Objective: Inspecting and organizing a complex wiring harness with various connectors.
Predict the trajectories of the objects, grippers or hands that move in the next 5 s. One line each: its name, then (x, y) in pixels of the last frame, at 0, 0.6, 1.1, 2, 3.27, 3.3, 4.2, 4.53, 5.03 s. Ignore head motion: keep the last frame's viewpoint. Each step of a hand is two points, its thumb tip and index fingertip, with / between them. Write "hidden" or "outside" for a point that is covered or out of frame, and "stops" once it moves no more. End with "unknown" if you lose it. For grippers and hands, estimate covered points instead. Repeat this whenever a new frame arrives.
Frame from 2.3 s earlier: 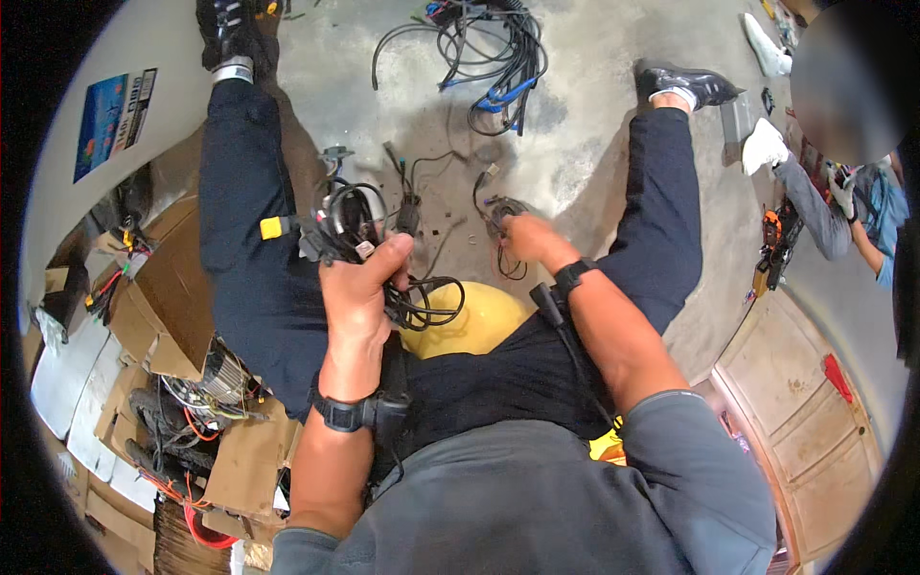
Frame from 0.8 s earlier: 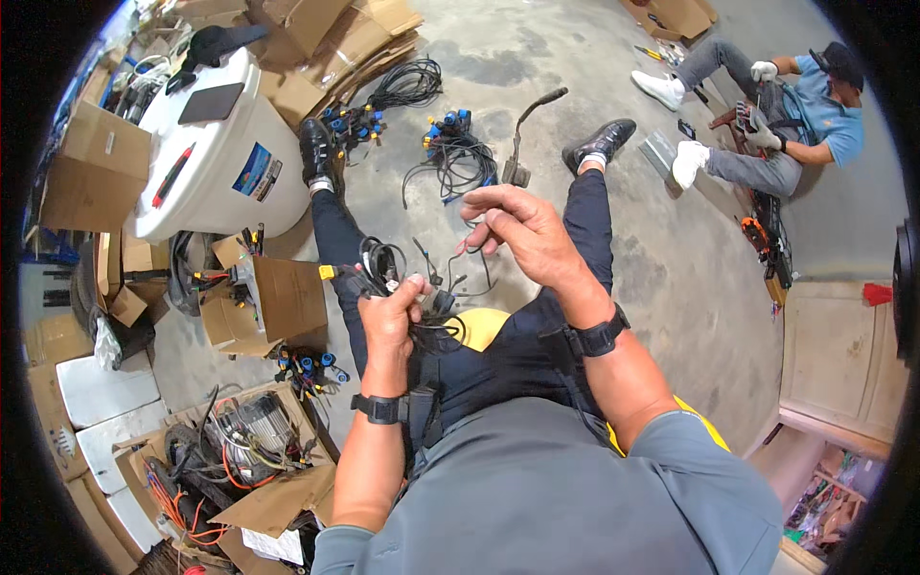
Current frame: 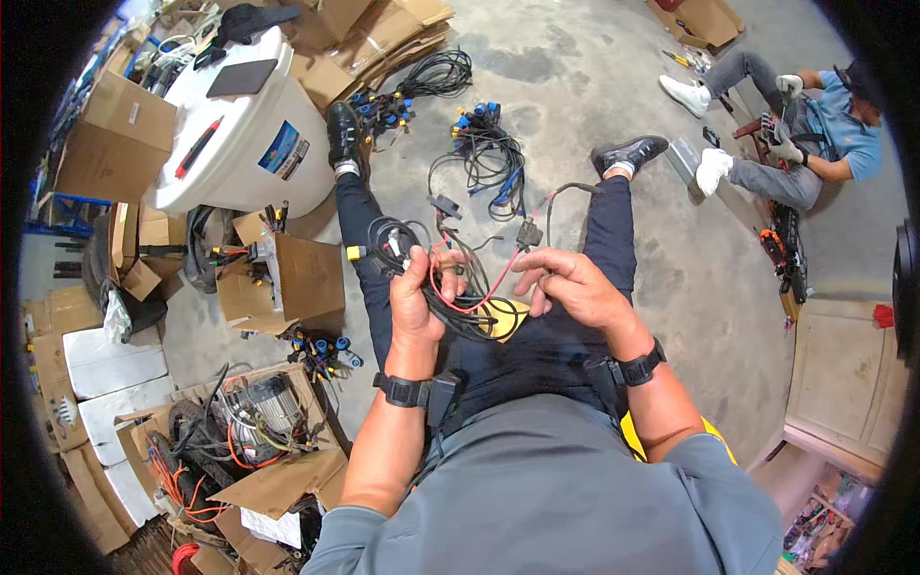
bundled black wiring harness with multi-pin socket and yellow plug: (417, 273) (451, 273) (494, 280) (457, 276) (451, 270) (451, 270) (411, 265) (420, 268) (423, 261)
left hand: (418, 247)/(448, 262) (482, 278)/(486, 267) (527, 312)/(525, 287) (474, 268)/(469, 277) (472, 262)/(472, 268) (468, 262)/(468, 268) (414, 254)/(425, 252) (429, 256)/(436, 259) (443, 251)/(441, 256)
right hand: (546, 288)/(514, 270) (522, 289)/(504, 278) (520, 243)/(499, 262) (495, 265)/(481, 265) (483, 280)/(472, 276) (481, 279)/(470, 274) (468, 282)/(460, 268) (475, 284)/(472, 274) (478, 310)/(465, 278)

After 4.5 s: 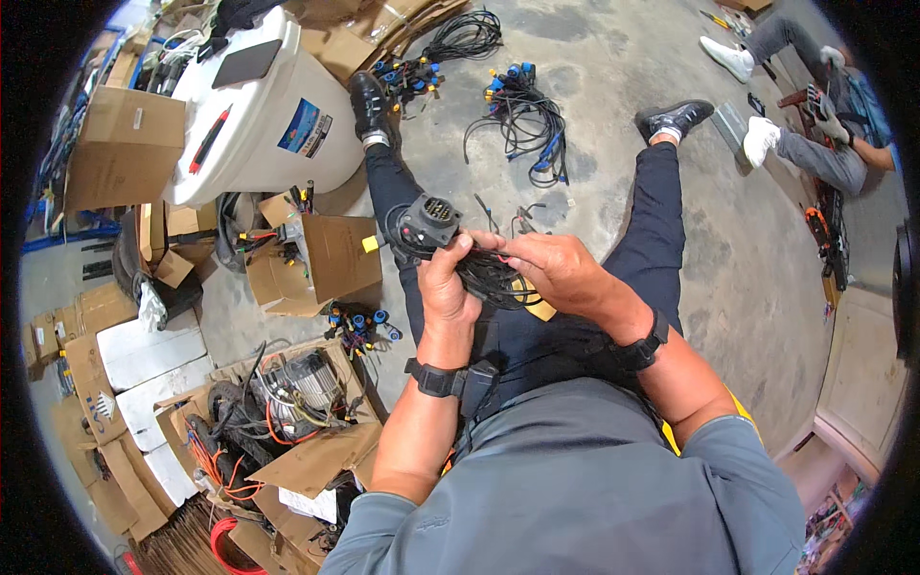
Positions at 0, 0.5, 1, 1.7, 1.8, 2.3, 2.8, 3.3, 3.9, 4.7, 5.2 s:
bundled black wiring harness with multi-pin socket and yellow plug: (453, 250) (457, 242) (411, 261) (386, 273) (387, 272) (406, 282) (418, 280) (428, 277) (451, 261) (446, 259) (448, 252)
left hand: (462, 238)/(471, 239) (478, 231)/(476, 237) (386, 229)/(399, 262) (343, 249)/(364, 277) (350, 251)/(366, 279) (401, 273)/(397, 276) (403, 268)/(402, 277) (421, 260)/(422, 279) (463, 246)/(464, 220) (455, 240)/(462, 233) (445, 230)/(449, 232)
right hand: (513, 266)/(510, 255) (517, 292)/(502, 259) (525, 293)/(525, 274) (545, 269)/(542, 253) (545, 263)/(542, 243) (525, 245)/(505, 269) (554, 235)/(532, 212) (552, 211)/(538, 192) (498, 247)/(479, 239) (496, 234)/(482, 236) (508, 238)/(487, 232)

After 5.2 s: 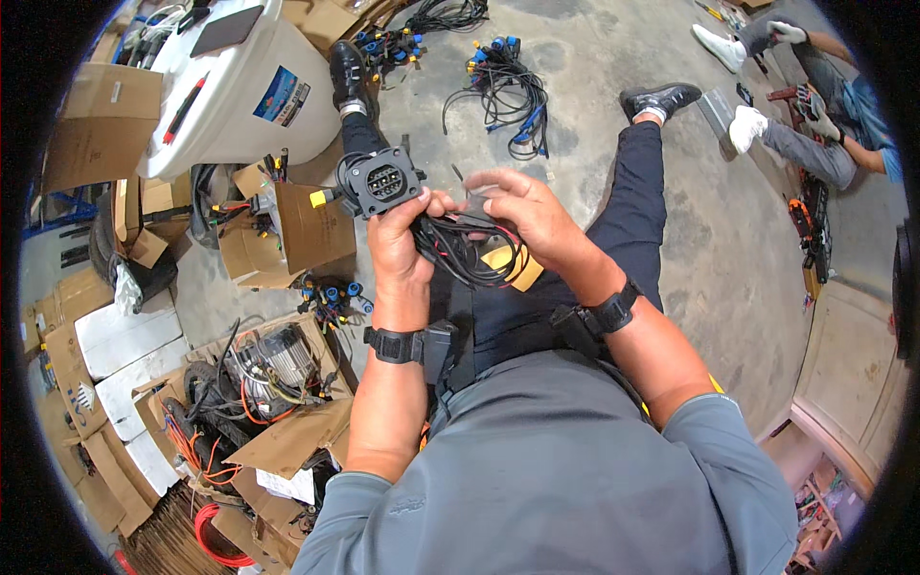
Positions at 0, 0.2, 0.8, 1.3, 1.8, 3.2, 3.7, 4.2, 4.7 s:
bundled black wiring harness with multi-pin socket and yellow plug: (424, 216) (418, 219) (406, 220) (440, 227) (454, 223) (419, 228) (389, 214) (378, 212) (381, 213)
left hand: (422, 192)/(426, 194) (415, 192)/(418, 196) (395, 195)/(399, 188) (453, 218)/(449, 201) (466, 226)/(456, 192) (429, 216)/(424, 219) (362, 187)/(366, 203) (361, 184)/(368, 189) (367, 183)/(369, 186)
right hand: (487, 202)/(466, 196) (497, 195)/(479, 186) (528, 216)/(515, 212) (475, 202)/(464, 199) (475, 197)/(473, 181) (492, 196)/(482, 202) (497, 192)/(473, 195) (476, 206)/(461, 200) (476, 221)/(478, 212)

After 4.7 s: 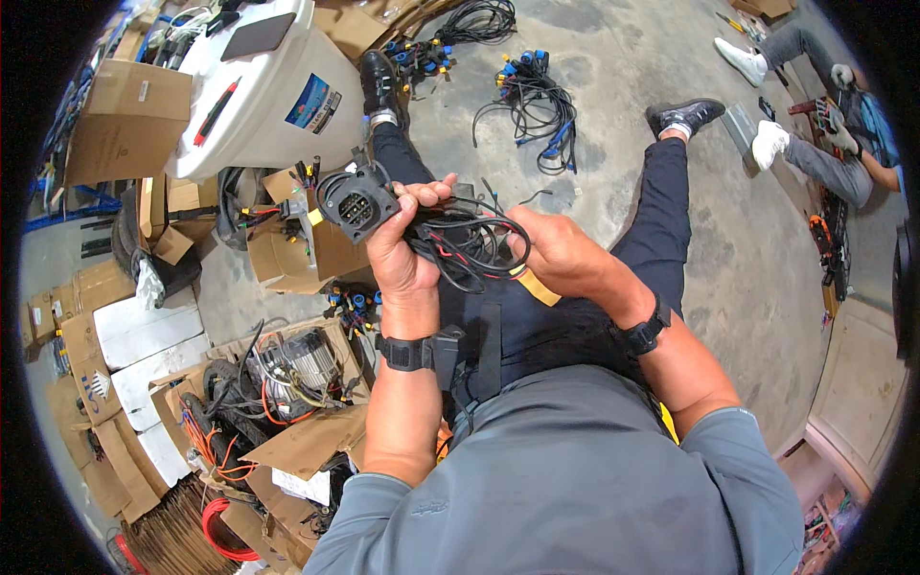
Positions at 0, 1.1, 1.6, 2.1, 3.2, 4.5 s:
bundled black wiring harness with multi-pin socket and yellow plug: (417, 227) (418, 222) (420, 227) (411, 216) (441, 208) (364, 212)
left hand: (404, 197)/(406, 200) (409, 191)/(404, 186) (419, 200)/(415, 189) (389, 185)/(392, 188) (457, 190)/(448, 178) (351, 171)/(363, 182)
right hand: (509, 237)/(511, 229) (498, 225)/(493, 217) (493, 251)/(510, 246) (535, 183)/(506, 182) (505, 205)/(487, 199) (573, 164)/(564, 167)

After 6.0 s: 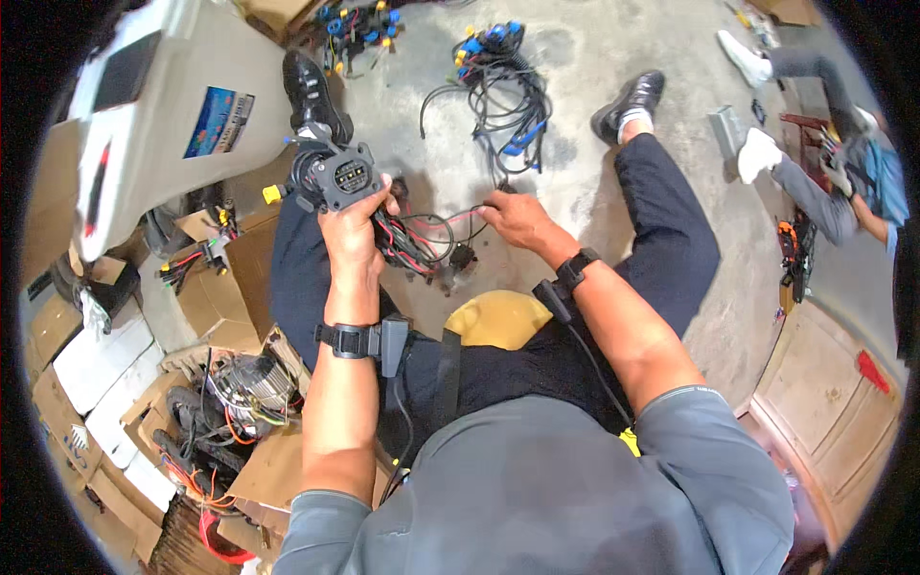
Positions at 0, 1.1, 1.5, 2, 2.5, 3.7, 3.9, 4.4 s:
bundled black wiring harness with multi-pin socket and yellow plug: (367, 208) (428, 306) (425, 308) (452, 195) (389, 71) stops
black and red socket cable with blue-tipped lead: (460, 218) (543, 288) (494, 282) (478, 83) (467, 30) (447, 23) (438, 22) (433, 51)
left hand: (384, 182)/(376, 176) (432, 277)/(451, 259) (467, 295)/(459, 274) (490, 210)/(486, 151) (436, 50)/(436, 54) (458, 61)/(440, 37) (446, 56)/(429, 40) (435, 49)/(433, 42)
right hand: (483, 213)/(491, 210) (626, 259)/(617, 256) (519, 249)/(526, 242) (479, 113)/(459, 106) (512, 36)/(488, 27) (477, 54)/(454, 36) (462, 62)/(443, 30) (465, 95)/(428, 58)

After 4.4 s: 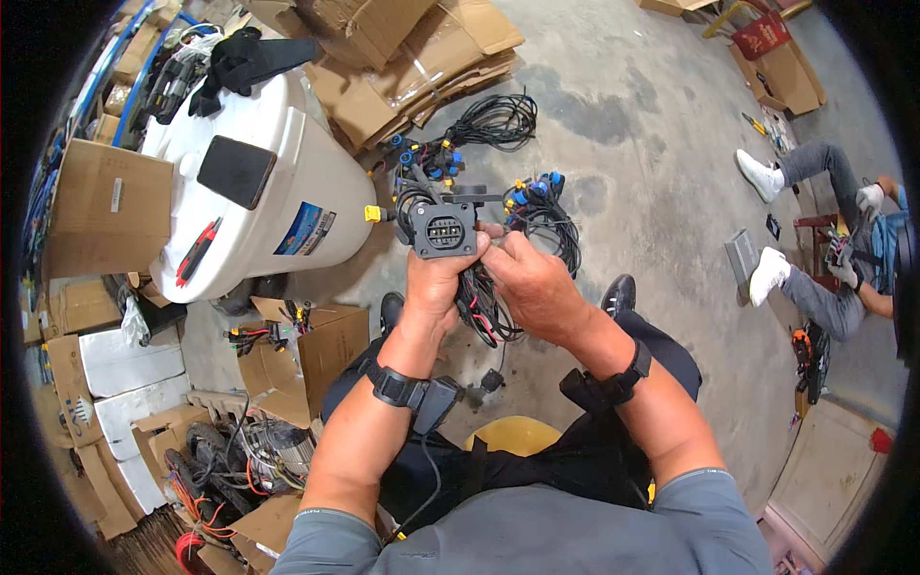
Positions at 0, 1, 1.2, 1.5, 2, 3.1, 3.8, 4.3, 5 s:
bundled black wiring harness with multi-pin socket and yellow plug: (451, 252) (401, 259) (386, 267) (397, 290) (405, 286) (407, 255) (456, 265) (480, 274) (491, 279)
black and red socket cable with blue-tipped lead: (482, 237) (460, 269) (470, 280) (476, 307) (527, 267) (508, 321) (512, 311) (522, 321) (520, 319)
left hand: (483, 238)/(482, 226) (411, 228)/(420, 215) (377, 239)/(399, 231) (399, 282)/(427, 263) (409, 287)/(419, 287) (434, 237)/(436, 236) (492, 278)/(479, 247) (520, 292)/(505, 260) (523, 296)/(514, 266)
right hand: (502, 274)/(478, 245) (500, 259)/(501, 251) (522, 240)/(527, 225) (490, 257)/(489, 249) (595, 182)/(585, 171) (526, 263)/(520, 249) (482, 289)/(478, 230) (488, 288)/(476, 245) (503, 291)/(486, 270)

